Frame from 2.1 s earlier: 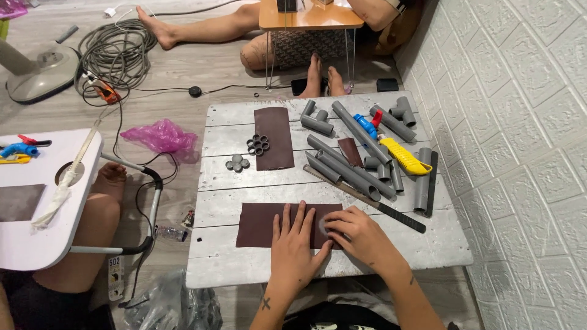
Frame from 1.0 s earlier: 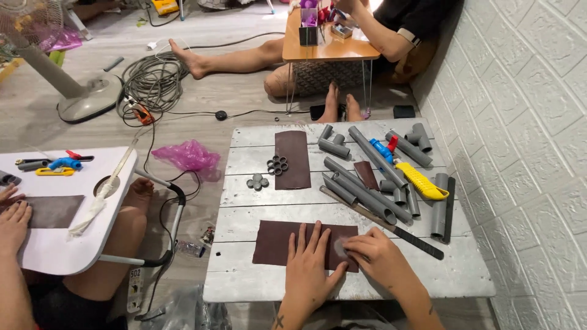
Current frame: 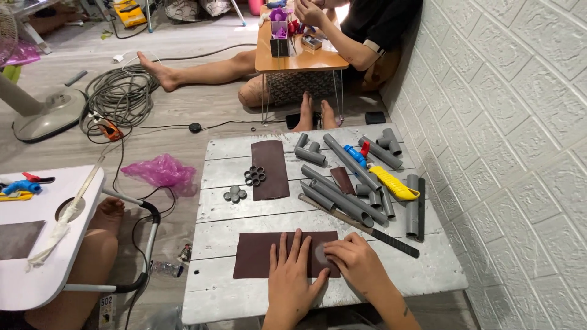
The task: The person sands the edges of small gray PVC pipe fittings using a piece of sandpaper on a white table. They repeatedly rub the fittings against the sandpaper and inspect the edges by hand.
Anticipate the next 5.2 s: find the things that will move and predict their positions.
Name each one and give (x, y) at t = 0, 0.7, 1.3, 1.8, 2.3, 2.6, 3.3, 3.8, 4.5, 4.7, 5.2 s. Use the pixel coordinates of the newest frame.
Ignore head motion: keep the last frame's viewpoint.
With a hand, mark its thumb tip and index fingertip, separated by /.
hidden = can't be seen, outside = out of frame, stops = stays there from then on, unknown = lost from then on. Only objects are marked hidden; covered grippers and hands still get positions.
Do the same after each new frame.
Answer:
small gray PVC ring: (327, 253) (327, 259) (320, 254) (328, 252) (337, 260) (328, 254) (328, 255) (328, 251) (327, 259) (328, 251) (332, 257)
left hand: (327, 270)/(307, 237) (327, 273)/(308, 240) (326, 273)/(307, 241) (331, 274)/(312, 241) (334, 279)/(316, 246) (334, 275)/(316, 241) stops

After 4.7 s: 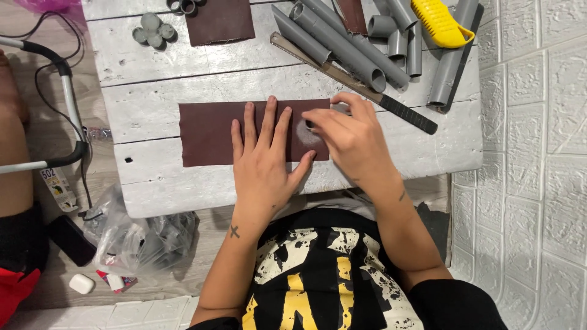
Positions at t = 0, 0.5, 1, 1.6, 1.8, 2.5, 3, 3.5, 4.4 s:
small gray PVC ring: (310, 124) (315, 131) (308, 135) (314, 131) (304, 132) (307, 131) (307, 137) (304, 134) (313, 140)
right hand: (309, 126)/(305, 114) (315, 133)/(308, 120) (310, 137)/(303, 125) (314, 134)/(308, 122) (307, 136)/(299, 123) (309, 133)/(303, 120) (307, 138)/(302, 124) (305, 136)/(298, 123) (313, 140)/(307, 129)

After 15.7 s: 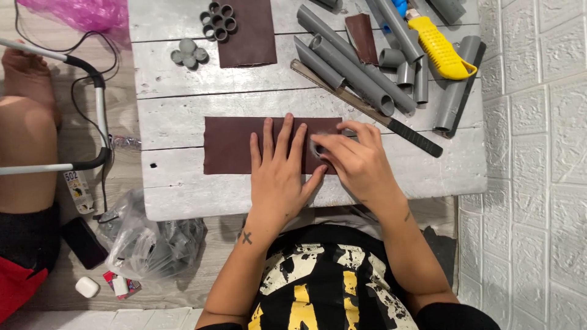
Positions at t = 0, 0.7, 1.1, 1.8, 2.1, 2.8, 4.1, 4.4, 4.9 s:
small gray PVC ring: (319, 148) (319, 140) (324, 139) (325, 146) (327, 141) (352, 130) (328, 136) stops
left hand: (326, 166)/(304, 126) (327, 166)/(304, 126) (326, 165)/(305, 125) (326, 165)/(304, 125) (326, 165)/(304, 125) (311, 181)/(305, 117) (333, 163)/(305, 122) stops
right hand: (321, 152)/(315, 135) (319, 144)/(313, 129) (324, 144)/(317, 128) (321, 150)/(315, 132) (322, 146)/(317, 128) (350, 135)/(344, 126) (325, 142)/(323, 127) (326, 141)/(322, 128) (323, 142)/(319, 123)

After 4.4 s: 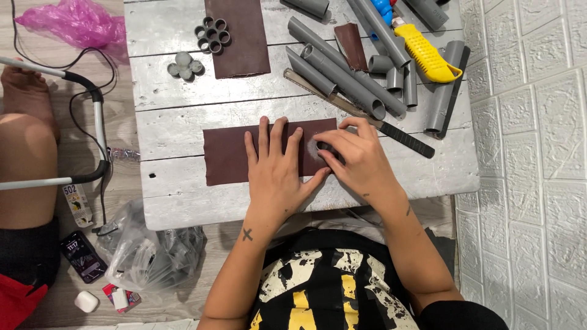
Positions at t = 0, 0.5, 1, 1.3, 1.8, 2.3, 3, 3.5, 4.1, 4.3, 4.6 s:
small gray PVC ring: (322, 146) (318, 145) (321, 145) (321, 145) (321, 145) (325, 144) (316, 153) (310, 159) (277, 58) (272, 55) (273, 33)
small folded brown sandpaper piece: (350, 48) (350, 48) (350, 48) (350, 48) (350, 48) (350, 48) (350, 48) (350, 48) (313, 30) (316, 36) (305, 0)
left hand: (327, 171)/(299, 133) (327, 172)/(298, 133) (327, 172)/(299, 133) (325, 172)/(298, 132) (328, 172)/(299, 133) (327, 171)/(298, 131) (320, 159)/(312, 145) (313, 164)/(305, 149) (284, 66)/(276, 49) (276, 57)/(268, 42) (281, 53)/(272, 37)
right hand: (319, 150)/(315, 138) (317, 151)/(311, 132) (319, 150)/(314, 136) (320, 149)/(316, 131) (320, 149)/(316, 131) (322, 147)/(317, 136) (322, 154)/(314, 147) (318, 167)/(309, 165) (318, 40)/(328, 44) (318, 42)/(328, 42) (320, 21)/(328, 29)

